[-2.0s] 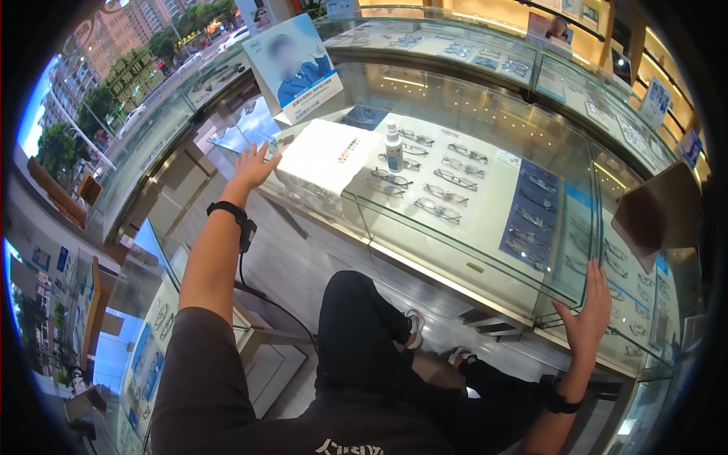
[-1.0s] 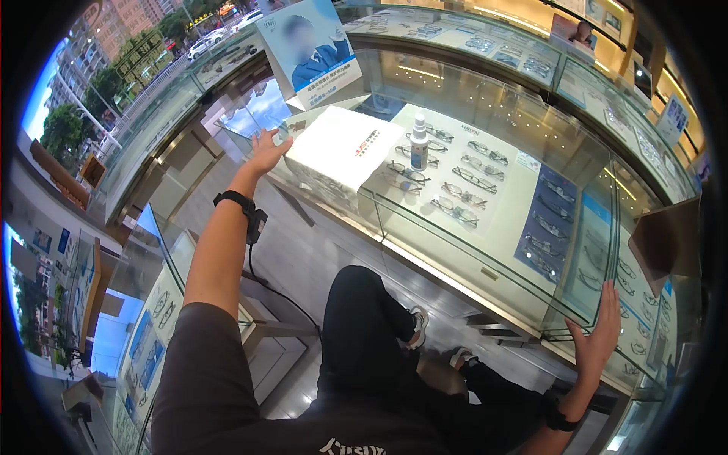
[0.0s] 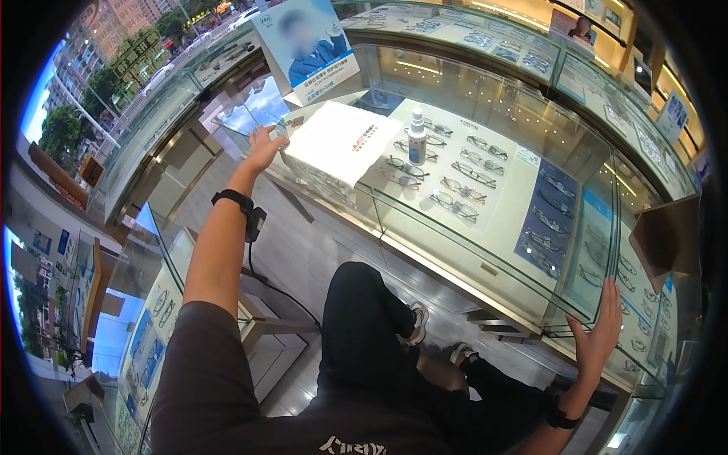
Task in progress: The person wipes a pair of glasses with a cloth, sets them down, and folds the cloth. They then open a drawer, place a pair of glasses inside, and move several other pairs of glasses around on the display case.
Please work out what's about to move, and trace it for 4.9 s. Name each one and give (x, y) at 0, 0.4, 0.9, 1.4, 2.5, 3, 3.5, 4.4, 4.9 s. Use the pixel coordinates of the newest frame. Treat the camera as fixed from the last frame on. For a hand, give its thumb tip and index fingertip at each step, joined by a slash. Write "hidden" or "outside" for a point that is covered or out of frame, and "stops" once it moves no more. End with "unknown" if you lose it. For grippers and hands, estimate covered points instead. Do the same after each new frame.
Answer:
left hand: (287, 139)/(273, 127) (286, 140)/(274, 127) (286, 141)/(271, 125) (289, 152)/(281, 156) (339, 169)/(306, 141) (352, 143)/(329, 114) (355, 143)/(334, 112) (343, 179)/(342, 140) (345, 182)/(344, 147)

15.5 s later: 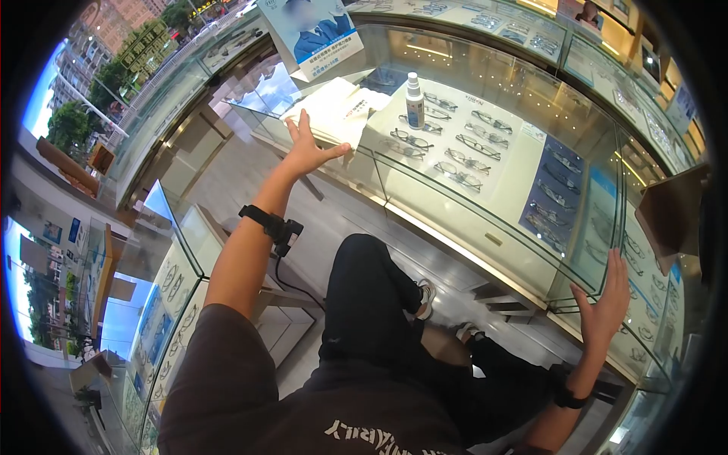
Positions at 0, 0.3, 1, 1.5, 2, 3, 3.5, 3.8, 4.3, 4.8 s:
left hand: (349, 151)/(302, 115) (343, 148)/(293, 113) (332, 146)/(308, 126) (327, 140)/(320, 137) (319, 136)/(315, 138) (311, 141)/(311, 135) (318, 140)/(315, 140) (316, 137)/(314, 141) (323, 142)/(322, 145) (320, 138)/(323, 141)

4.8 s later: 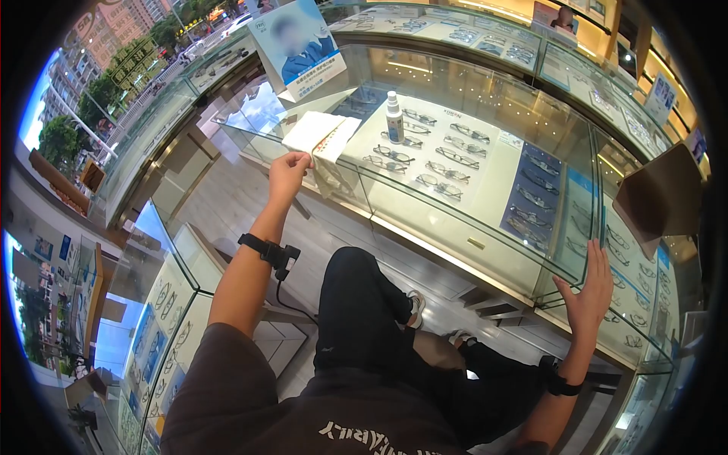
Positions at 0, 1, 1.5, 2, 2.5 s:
white cleaning cloth with printed logo: (321, 138) (301, 155) (333, 204) (330, 212) (333, 234)
left hand: (308, 156)/(310, 159) (279, 115)/(280, 115) (320, 168)/(326, 175) (309, 181)/(316, 185) (298, 216)/(310, 220)

